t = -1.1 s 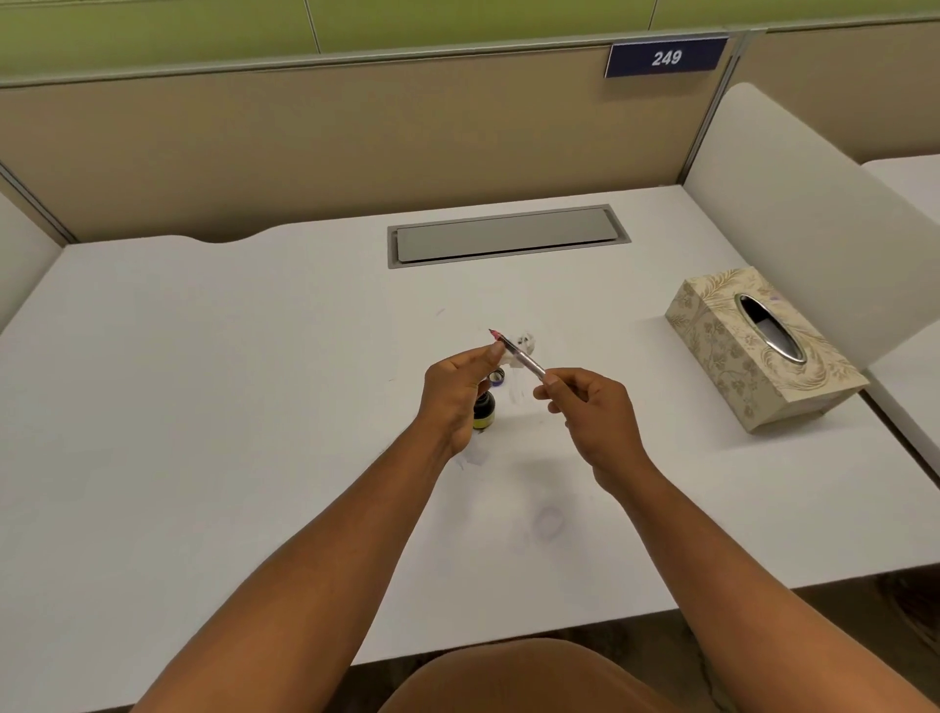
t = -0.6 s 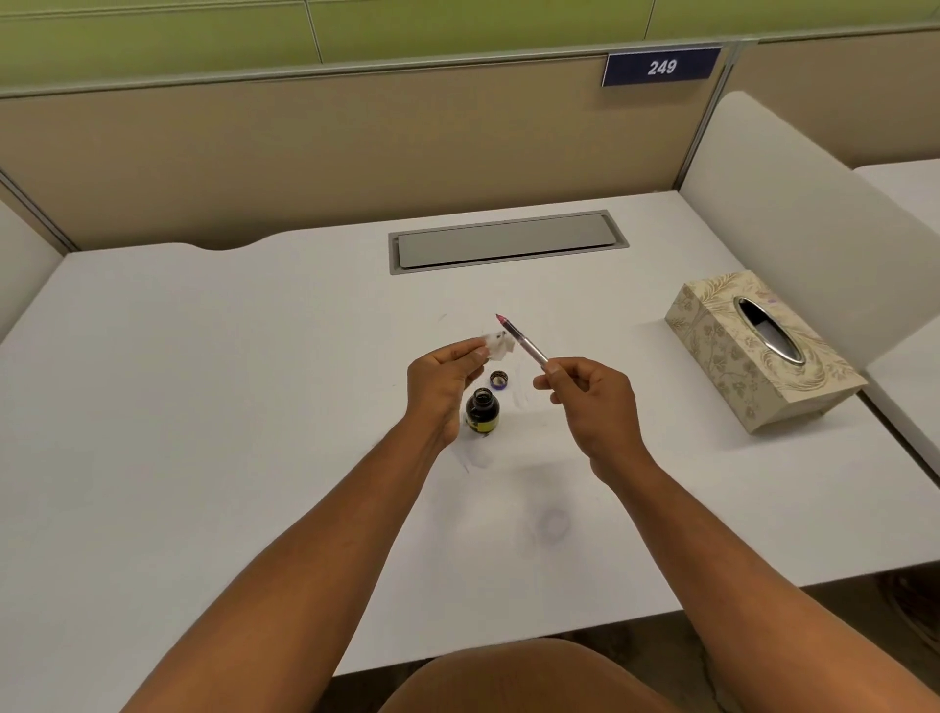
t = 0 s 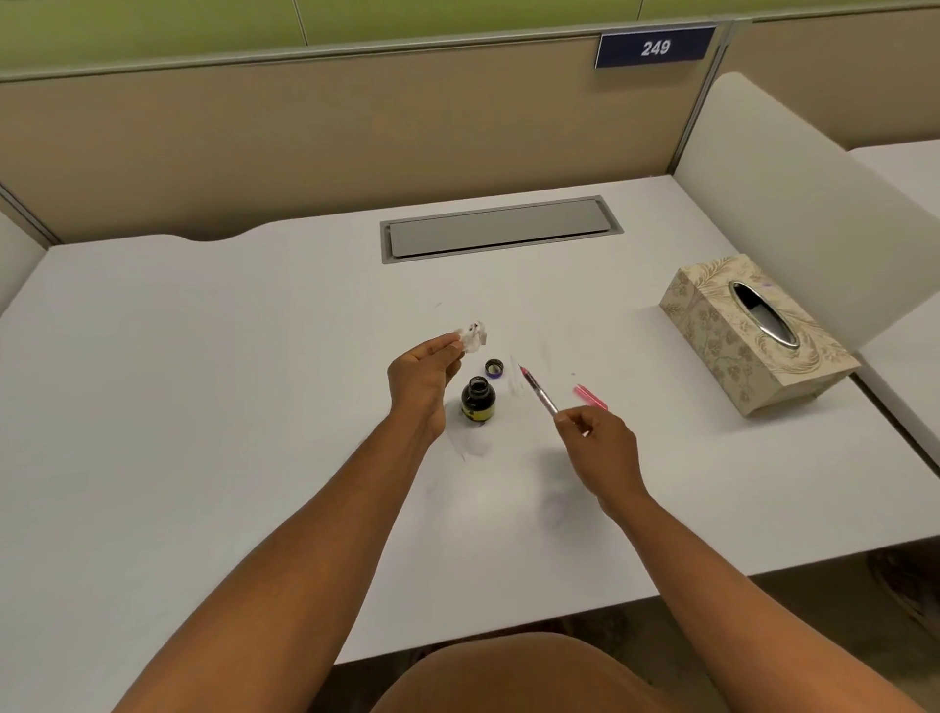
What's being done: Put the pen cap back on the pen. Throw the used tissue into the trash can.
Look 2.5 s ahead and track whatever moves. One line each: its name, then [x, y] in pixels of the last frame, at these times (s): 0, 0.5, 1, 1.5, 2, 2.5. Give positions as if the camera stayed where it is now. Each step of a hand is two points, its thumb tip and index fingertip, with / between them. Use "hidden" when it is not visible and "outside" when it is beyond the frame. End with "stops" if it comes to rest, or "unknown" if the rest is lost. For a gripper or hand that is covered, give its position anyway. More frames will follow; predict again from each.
clear fountain pen with pink tip: [548, 401] [554, 439] [553, 440] [551, 436] [549, 432] [547, 426]
small ink-stained white tissue: [472, 337] [470, 351] [467, 358] [461, 371] [426, 369] [320, 417]
left hand: [461, 348]/[458, 338] [459, 363]/[457, 353] [456, 369]/[452, 360] [448, 382]/[446, 371] [417, 386]/[414, 375] [295, 449]/[293, 438]
right hand: [561, 414]/[553, 423] [560, 453]/[562, 458] [559, 454]/[565, 453] [529, 412]/[532, 415] [428, 378]/[435, 367] [339, 415]/[339, 412]

